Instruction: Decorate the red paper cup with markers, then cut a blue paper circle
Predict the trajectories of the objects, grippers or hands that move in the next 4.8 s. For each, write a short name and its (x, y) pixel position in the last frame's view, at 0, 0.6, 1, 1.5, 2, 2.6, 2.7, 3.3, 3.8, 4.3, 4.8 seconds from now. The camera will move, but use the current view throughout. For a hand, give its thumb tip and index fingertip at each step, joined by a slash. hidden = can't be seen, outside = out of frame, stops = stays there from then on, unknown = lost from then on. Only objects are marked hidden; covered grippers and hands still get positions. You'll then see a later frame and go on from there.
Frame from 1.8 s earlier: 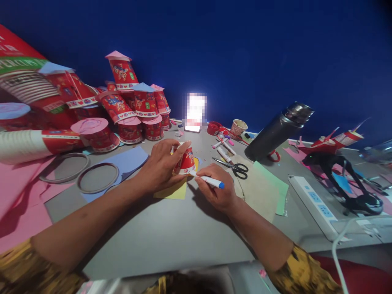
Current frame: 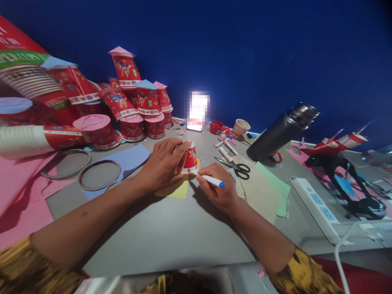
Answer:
white marker with blue end: (209, 179) (207, 179) (206, 180) (207, 179) (209, 179) (211, 177) (211, 177) (212, 177) (209, 177) (216, 174) (211, 163)
left hand: (183, 170)/(192, 143) (182, 170)/(193, 144) (182, 170)/(192, 143) (182, 170)/(192, 144) (180, 170)/(190, 143) (181, 169)/(191, 143) (181, 170)/(191, 144) (178, 169)/(192, 144) (180, 167)/(193, 145) (179, 168)/(194, 145) (176, 167)/(189, 142)
right hand: (197, 177)/(195, 178) (196, 178)/(193, 179) (195, 178)/(195, 180) (196, 178)/(195, 180) (198, 177)/(196, 180) (199, 175)/(197, 179) (200, 175)/(197, 178) (199, 175)/(197, 178) (198, 176)/(196, 178) (206, 172)/(201, 171) (192, 176)/(201, 154)

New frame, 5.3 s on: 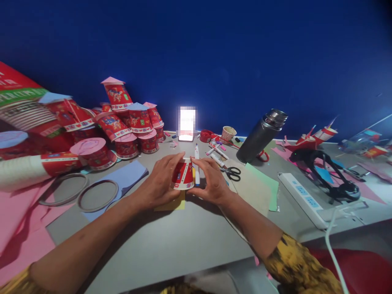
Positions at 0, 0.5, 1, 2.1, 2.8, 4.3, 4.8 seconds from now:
white marker with blue end: (197, 166) (203, 166) (204, 192) (202, 190) (201, 188) (199, 190) (203, 189)
right hand: (184, 192)/(189, 158) (188, 192)/(198, 158) (192, 189)/(187, 189) (191, 188)/(187, 189) (191, 187)/(186, 188) (189, 190)/(186, 192) (192, 189)/(189, 191)

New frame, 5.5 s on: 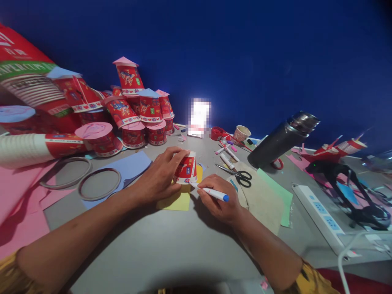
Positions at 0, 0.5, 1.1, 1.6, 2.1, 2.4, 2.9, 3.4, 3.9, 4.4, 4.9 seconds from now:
white marker with blue end: (211, 192) (216, 188) (217, 183) (219, 173) (221, 167) (222, 168) (213, 180) (210, 179) (212, 179) stops
left hand: (177, 180)/(191, 153) (172, 178)/(186, 152) (173, 178)/(182, 151) (173, 178)/(181, 151) (172, 174)/(179, 147) (173, 175)/(184, 148) stops
right hand: (199, 190)/(196, 191) (204, 186)/(199, 185) (205, 180)/(205, 182) (210, 168)/(210, 176) (215, 161)/(214, 171) (210, 165)/(211, 170) (199, 178)/(198, 179) stops

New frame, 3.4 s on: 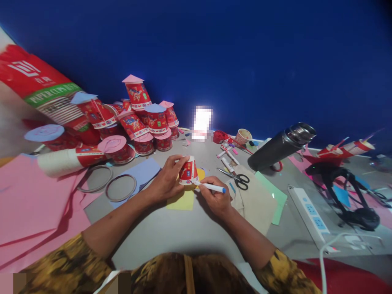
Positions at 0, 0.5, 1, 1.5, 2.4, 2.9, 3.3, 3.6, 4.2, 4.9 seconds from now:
white marker with blue end: (211, 186) (212, 187) (212, 186) (214, 187) (219, 185) (210, 191) stops

